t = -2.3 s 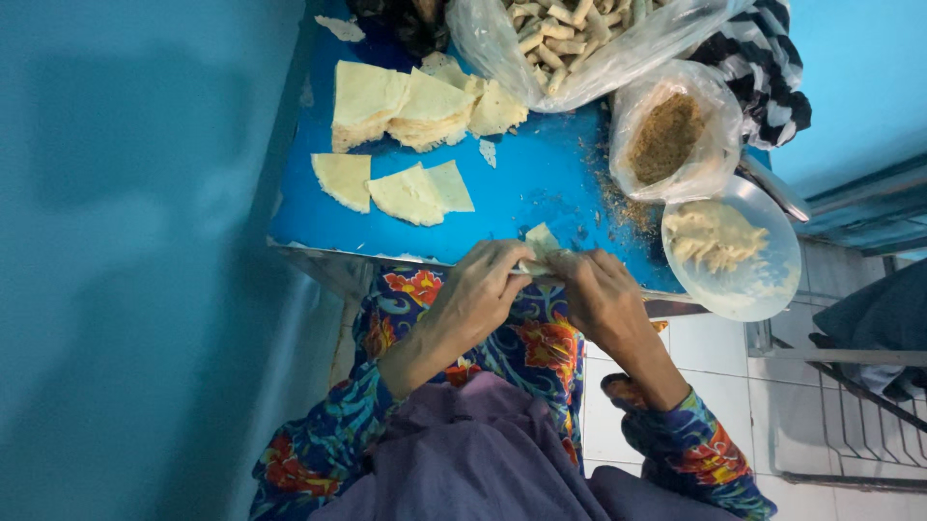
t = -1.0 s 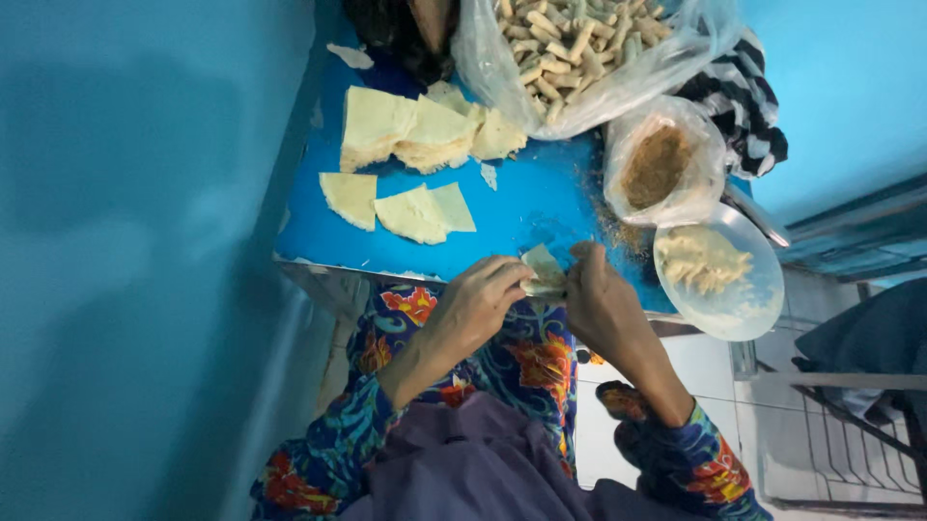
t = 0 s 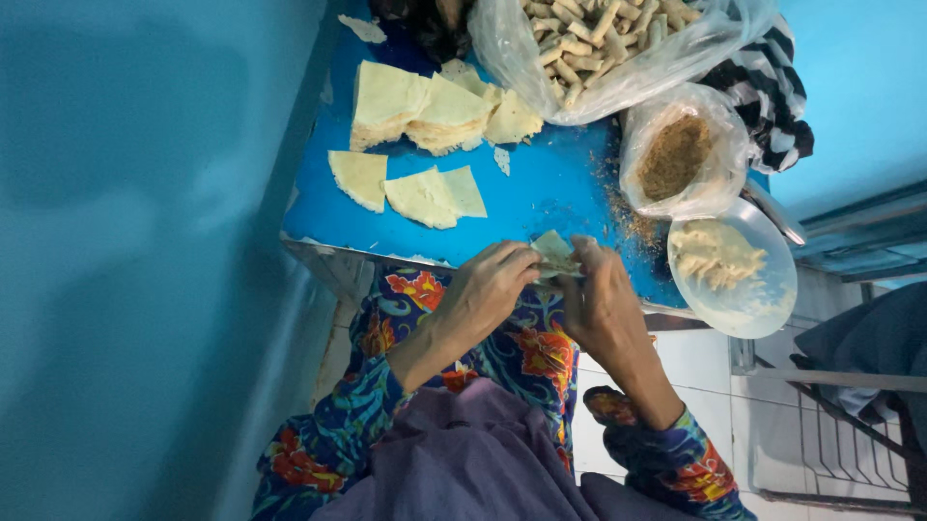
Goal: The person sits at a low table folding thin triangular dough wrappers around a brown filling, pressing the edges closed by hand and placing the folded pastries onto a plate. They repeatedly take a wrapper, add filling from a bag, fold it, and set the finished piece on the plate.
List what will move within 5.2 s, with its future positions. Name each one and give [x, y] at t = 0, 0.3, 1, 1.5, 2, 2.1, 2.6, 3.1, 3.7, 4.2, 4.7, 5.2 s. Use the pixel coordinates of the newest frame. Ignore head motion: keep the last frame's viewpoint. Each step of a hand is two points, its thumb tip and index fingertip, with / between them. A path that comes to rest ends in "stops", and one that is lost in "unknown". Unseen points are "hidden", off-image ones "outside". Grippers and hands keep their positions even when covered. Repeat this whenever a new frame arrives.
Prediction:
left hand: [536, 276]/[536, 258] [536, 273]/[537, 256] [535, 265]/[537, 255] [536, 289]/[542, 263] [536, 285]/[541, 273] [533, 282]/[537, 273] [531, 272]/[537, 265] [531, 273]/[536, 265] [536, 241]/[531, 240] [526, 257]/[532, 248] [527, 260]/[527, 231] [432, 195]/[432, 149]
right hand: [563, 280]/[577, 239] [574, 278]/[592, 252] [586, 274]/[602, 248] [581, 270]/[575, 240] [563, 292]/[578, 226] [559, 292]/[575, 221] [561, 259]/[569, 204] [562, 272]/[569, 216] [555, 259]/[559, 203] [565, 259]/[567, 215] [564, 292]/[563, 234] [592, 179]/[594, 126]

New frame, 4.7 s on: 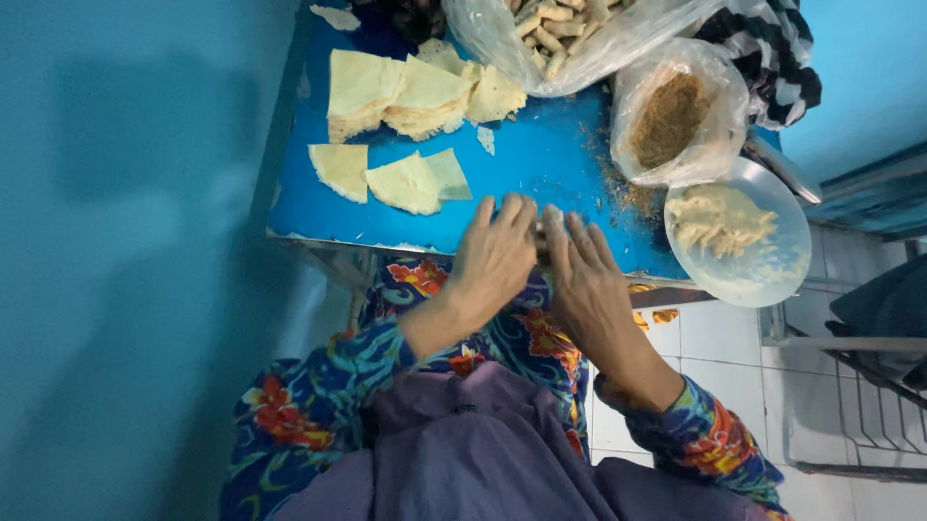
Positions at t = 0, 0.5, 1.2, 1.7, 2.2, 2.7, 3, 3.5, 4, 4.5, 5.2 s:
thin triangular dough wrapper: [449, 175] [449, 175] [530, 234] stops
left hand: [523, 241]/[521, 211] [421, 182]/[416, 135] [511, 278]/[515, 254] [528, 271]/[535, 250] [523, 282]/[533, 252] [517, 272]/[528, 255] [518, 274]/[526, 257] [520, 269]/[529, 256] [517, 269]/[528, 256] [505, 265]/[546, 248] [508, 248]/[496, 236]
right hand: [563, 271]/[555, 211] [583, 152]/[581, 96] [564, 259]/[553, 205] [698, 312]/[703, 249] [690, 319]/[710, 265] [545, 262]/[527, 216] [563, 236]/[550, 204] [542, 263]/[523, 217] [572, 253]/[540, 222] [667, 130]/[675, 110] [633, 137]/[662, 87]

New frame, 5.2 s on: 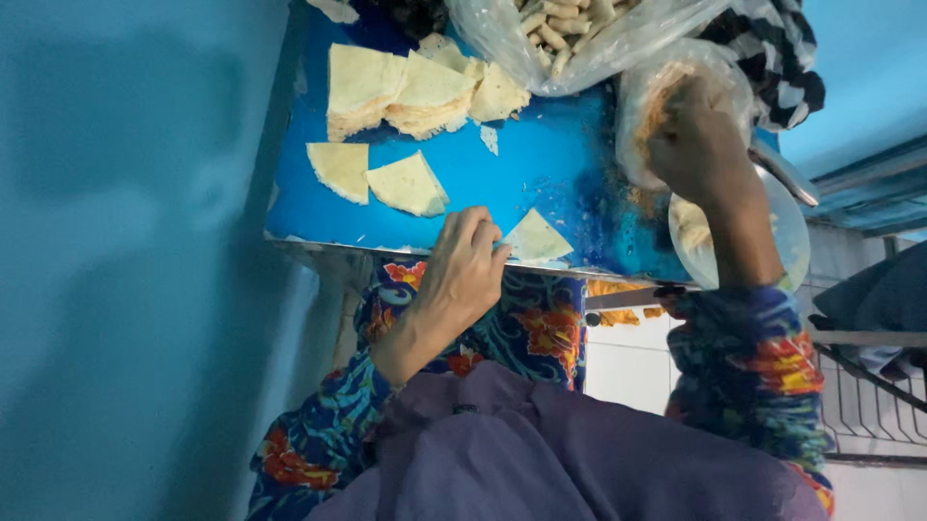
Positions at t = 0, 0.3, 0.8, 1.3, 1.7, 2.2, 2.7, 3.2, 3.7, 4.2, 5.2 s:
small stack of dough wrappers: [408, 185] [408, 185] [408, 185] [408, 185] [408, 185] [408, 185] [408, 185] [408, 185] [408, 185] [421, 185] [536, 223]
left hand: [510, 249]/[497, 237] [507, 250]/[496, 242] [510, 246]/[502, 243] [510, 266]/[532, 242] [517, 263]/[527, 251] [522, 249]/[532, 230] [522, 223]/[525, 227] [519, 239]/[526, 223] [521, 248]/[520, 208] [412, 179]/[398, 157] [516, 221]/[524, 198]
right hand: [635, 137]/[666, 87] [535, 243]/[540, 218] [579, 246]/[581, 211] [577, 244]/[582, 204] [564, 258]/[559, 210] [541, 245]/[539, 182] [543, 231]/[540, 174] [552, 232]/[551, 189] [557, 263]/[547, 205] [614, 107]/[629, 11] [558, 219]/[595, 140]

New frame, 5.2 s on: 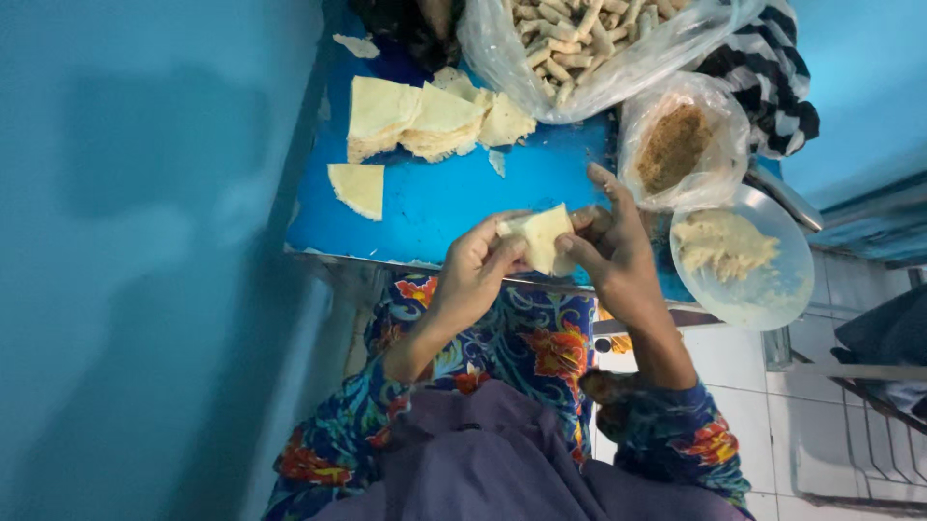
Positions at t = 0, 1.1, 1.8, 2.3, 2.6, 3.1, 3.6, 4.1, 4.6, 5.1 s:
small stack of dough wrappers: [537, 239] [455, 205] stops
left hand: [521, 240]/[530, 218] [531, 288]/[536, 262] [533, 288]/[529, 277] [516, 289]/[536, 275] [471, 213]/[472, 191] [464, 203]/[462, 184] [464, 173]/[466, 132] [464, 174]/[463, 137] [478, 161]/[463, 117] [462, 150]/[461, 132]
right hand: [562, 238]/[598, 164] [567, 268]/[574, 218] [585, 257]/[554, 215] [590, 246]/[570, 215] [567, 207]/[549, 175] [478, 131]/[483, 90] [518, 125]/[502, 82] [546, 94]/[557, 63] [539, 115]/[528, 84] [601, 87]/[560, 62]

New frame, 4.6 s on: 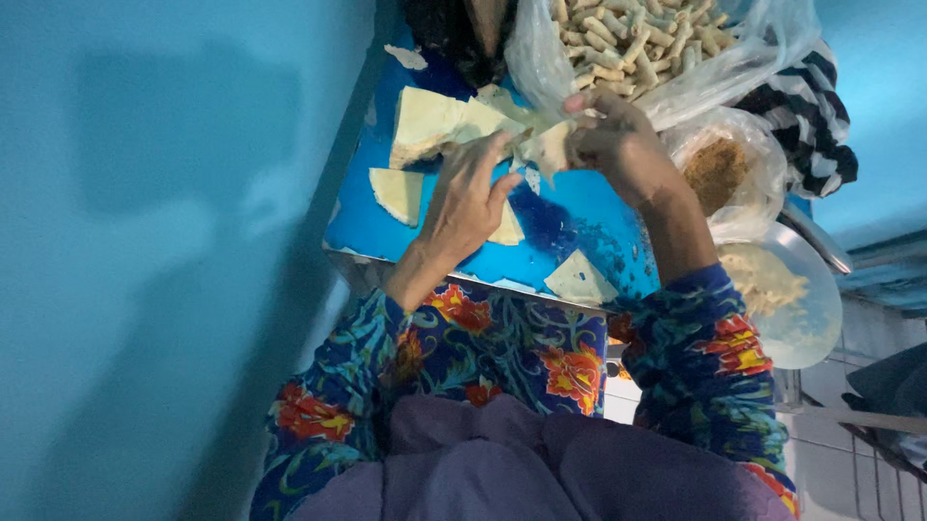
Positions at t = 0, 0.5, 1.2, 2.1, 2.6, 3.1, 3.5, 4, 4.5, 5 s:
torn dough scrap: hidden [504, 166] [514, 183] [566, 276] [565, 266] [576, 256] [554, 222] [526, 178] stops
left hand: [515, 177]/[505, 133] [500, 165]/[501, 147] [507, 181]/[515, 173] [551, 295]/[554, 288] [558, 260]/[556, 257] [570, 260]/[566, 246] [569, 270]/[568, 261] [572, 274]/[569, 254] [555, 282]/[567, 279] [550, 290]/[564, 285]
right hand: [578, 138]/[570, 107] [649, 116]/[608, 89] [649, 221]/[627, 199] [607, 296]/[576, 260] [601, 262]/[611, 214] [582, 267]/[607, 205] [611, 235]/[648, 198] [584, 286]/[580, 213] [612, 277]/[623, 215] [699, 187]/[710, 163]

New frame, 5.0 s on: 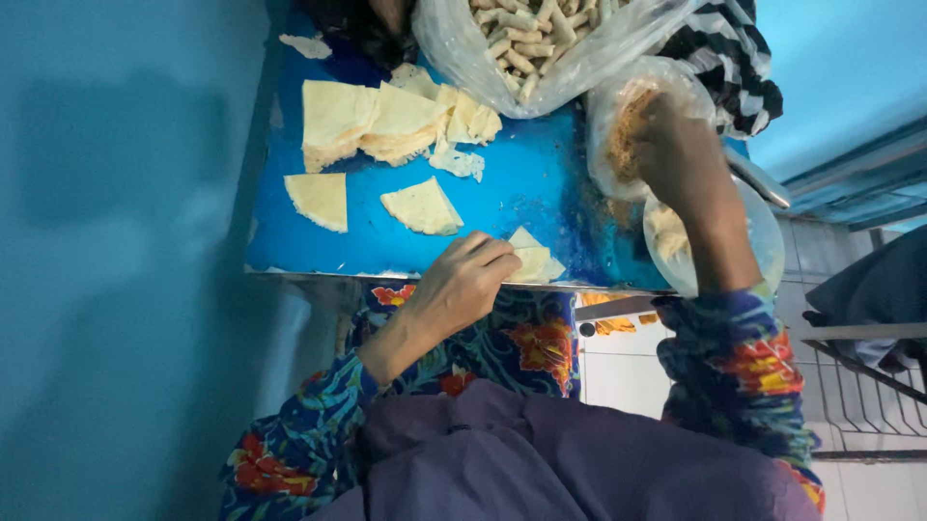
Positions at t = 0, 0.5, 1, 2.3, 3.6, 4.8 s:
triangular dough wrapper with a hole: [532, 259] [529, 260] [512, 262] [530, 255] hidden [530, 249]
left hand: [501, 273]/[514, 266] [497, 265]/[507, 257] [501, 266]/[489, 261] [517, 295]/[529, 269] [510, 244]/[510, 248] [507, 260]/[511, 247]
right hand: [637, 142]/[643, 116] [612, 139]/[623, 110] [521, 265]/[524, 244] [558, 273]/[559, 238] [529, 255]/[526, 177] [537, 255]/[536, 202]

